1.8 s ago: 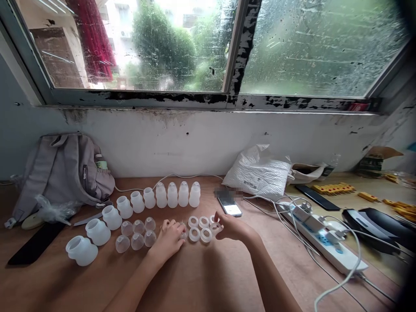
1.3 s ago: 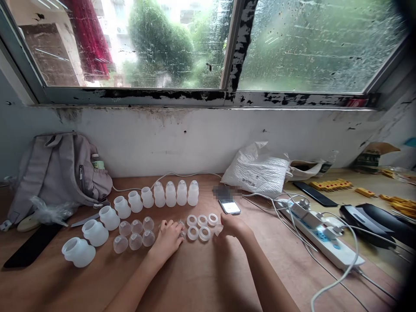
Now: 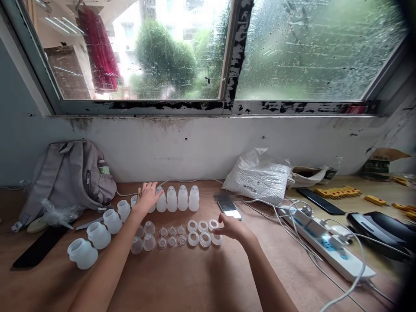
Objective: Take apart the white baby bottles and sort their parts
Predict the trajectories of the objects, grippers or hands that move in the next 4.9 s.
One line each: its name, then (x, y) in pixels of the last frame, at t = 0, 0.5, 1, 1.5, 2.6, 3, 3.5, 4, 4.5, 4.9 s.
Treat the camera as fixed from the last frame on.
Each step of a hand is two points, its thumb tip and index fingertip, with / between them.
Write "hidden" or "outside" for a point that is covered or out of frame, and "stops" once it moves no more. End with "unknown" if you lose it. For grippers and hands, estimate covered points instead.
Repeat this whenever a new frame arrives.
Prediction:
white baby bottle: (161, 201) (163, 208) (181, 237) (171, 238) (212, 281) (211, 284) (212, 289) (202, 290) (178, 260) (179, 255)
clear dome cap: (159, 191) (151, 202) (161, 218) (147, 220) (138, 225) (112, 263) (112, 270) stops
white screw ring: hidden hidden hidden hidden (210, 258) (208, 260) (209, 264) (195, 265) (177, 252) (165, 244)
clear silicone nipple: hidden hidden hidden hidden (208, 250) (207, 253) (208, 256) (192, 257) hidden hidden
left hand: (162, 191)/(159, 185) (163, 197)/(158, 191) (171, 209)/(169, 208) (157, 209)/(155, 214) (138, 206)/(139, 212) (120, 264)/(110, 255) (119, 272)/(112, 262) (169, 282)/(165, 260) (174, 244)/(175, 246) (159, 236)/(165, 237)
right hand: (214, 231)/(220, 226) (196, 212)/(192, 207) (183, 219)/(174, 227) (180, 235)/(177, 237) (203, 289)/(208, 286) (204, 295)/(206, 294) (207, 304)/(206, 300) (196, 306)/(195, 299) (175, 274)/(176, 257) (188, 247)/(175, 260)

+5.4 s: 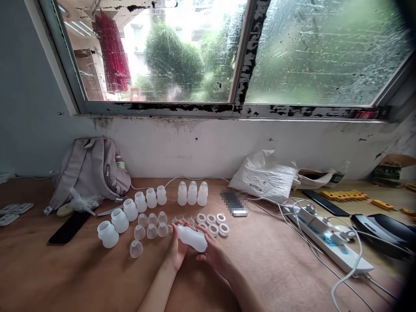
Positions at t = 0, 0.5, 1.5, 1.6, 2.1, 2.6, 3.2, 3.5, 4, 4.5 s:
white baby bottle: (193, 239) (198, 237) (209, 227) (209, 226) (206, 228) (202, 226) (171, 197) stops
white screw ring: (180, 231) (182, 233) (191, 248) (194, 255) stops
left hand: (173, 224)/(181, 224) (179, 224)/(182, 221) (194, 234)/(189, 240) (199, 240)/(194, 245) (201, 232)/(195, 218) (195, 219)/(195, 220) (170, 193)/(170, 195) (170, 192)/(171, 192) (172, 191)/(173, 188) (202, 262)/(204, 251)
right hand: (205, 236)/(198, 227) (207, 242)/(206, 229) (221, 227)/(217, 222) (220, 226)/(216, 222) (217, 225)/(205, 236) (217, 224)/(205, 231) (204, 235)/(203, 241) (201, 237)/(202, 243) (205, 244)/(201, 242) (208, 249)/(199, 245)

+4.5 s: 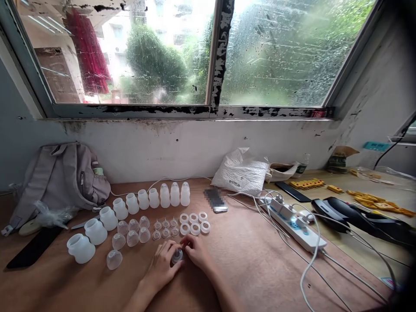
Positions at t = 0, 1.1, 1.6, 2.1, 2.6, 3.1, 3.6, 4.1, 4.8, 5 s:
white baby bottle: (164, 196) (164, 196) (164, 196) (164, 196) (164, 196) (164, 196) (164, 196) (164, 196) (163, 198) (175, 216)
clear dome cap: (164, 187) (164, 187) (164, 187) (164, 187) (164, 187) (164, 187) (164, 187) (164, 187) (157, 206) (154, 213)
white screw ring: (177, 256) (174, 249) (174, 250) (176, 251) (183, 243) (184, 244) (185, 243) stops
clear silicone nipple: (177, 254) (172, 249) (170, 251) (171, 252) (154, 247) stops
left hand: (182, 262)/(184, 250) (172, 256)/(170, 253) (174, 255)/(166, 258) (175, 256)/(168, 262) (159, 249)/(156, 243) (156, 248)/(157, 242) (156, 247)/(156, 241) (155, 229)/(156, 224) (165, 195)/(162, 189) (158, 216)/(154, 206)
right hand: (189, 248)/(180, 246) (174, 254)/(173, 243) (172, 257)/(170, 245) (173, 252)/(175, 248) (180, 247)/(185, 240) (181, 249)/(186, 246) (183, 245)/(187, 243) (183, 241)/(189, 238) (188, 234)/(190, 231) (194, 227)/(191, 223)

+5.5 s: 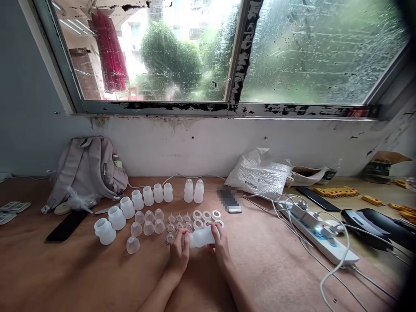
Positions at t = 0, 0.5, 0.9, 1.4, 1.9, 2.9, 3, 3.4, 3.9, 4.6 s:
white baby bottle: (202, 237) (204, 242) (219, 233) (215, 232) (213, 233) (204, 242) (203, 242) (204, 247) (199, 238) (199, 237)
clear dome cap: (185, 240) (186, 245) (186, 241) (151, 238) (145, 243) stops
white screw ring: hidden hidden (206, 232) (203, 232) (201, 234) (192, 245) (191, 244) (192, 251) (186, 246) (187, 246)
left hand: (187, 234)/(191, 235) (186, 231)/(192, 247) (180, 235)/(187, 238) (157, 239)/(153, 232) (149, 240)/(148, 235) (195, 247)/(195, 241) (193, 246)/(194, 240) (195, 258)/(197, 250) (188, 251)/(188, 245) (188, 251)/(188, 246)
right hand: (212, 225)/(207, 226) (216, 231)/(213, 231) (236, 225)/(228, 228) (229, 223)/(223, 225) (225, 224)/(221, 224) (212, 231)/(210, 231) (211, 233)/(209, 231) (211, 236)/(210, 235) (209, 228)/(206, 226) (209, 231)/(207, 219)

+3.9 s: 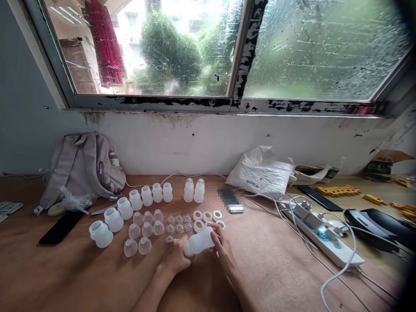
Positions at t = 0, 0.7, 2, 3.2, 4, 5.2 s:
white baby bottle: (200, 241) (200, 240) (211, 232) (187, 200) (179, 193) (178, 193)
white screw ring: (187, 250) (188, 250) (186, 241) (187, 253) (187, 253) (195, 243)
clear silicone nipple: hidden hidden (183, 242) (187, 251) (187, 251) (190, 243)
left hand: (189, 254)/(189, 248) (189, 254)/(189, 249) (192, 240)/(190, 235) (184, 193)/(183, 193) (181, 186)/(179, 188) (192, 247)/(193, 239)
right hand: (211, 231)/(208, 228) (211, 234)/(209, 222) (220, 231)/(220, 222) (202, 237)/(203, 233) (202, 237)/(202, 239) (199, 240)/(196, 237)

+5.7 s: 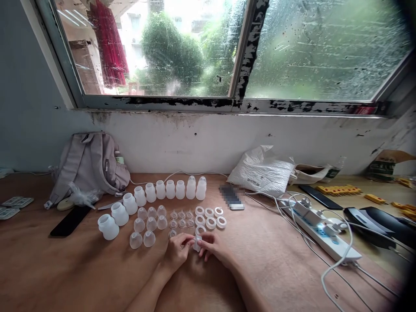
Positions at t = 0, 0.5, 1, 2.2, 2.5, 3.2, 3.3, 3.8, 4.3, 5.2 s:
white baby bottle: (190, 189) (190, 189) (190, 189) (190, 189) (190, 189) (195, 200) (200, 211) (201, 233) (204, 239) (213, 229)
clear dome cap: (192, 180) (192, 180) (192, 180) (192, 180) (192, 180) (178, 195) (180, 206) (182, 238) (184, 242) (160, 236)
white screw ring: (197, 244) (214, 227) (214, 236) (213, 235) (214, 236) (214, 236) (214, 236) hidden hidden hidden
clear silicone nipple: (194, 243) (186, 235) stops
left hand: (192, 241)/(197, 241) (188, 237)/(189, 231) (187, 235)/(185, 231) (185, 233)/(181, 231) (188, 210)/(187, 204) (190, 195)/(185, 192) (187, 205)/(182, 202) (187, 229)/(189, 232) (188, 229)/(190, 240) (159, 237)/(162, 227)
right hand: (197, 242)/(195, 242) (214, 227)/(212, 218) (214, 239)/(217, 234) (212, 239)/(214, 230) (211, 237)/(214, 229) (218, 228)/(216, 220) (219, 223)/(214, 214) (208, 225)/(207, 225) (212, 235)/(211, 229) (219, 226)/(219, 222)

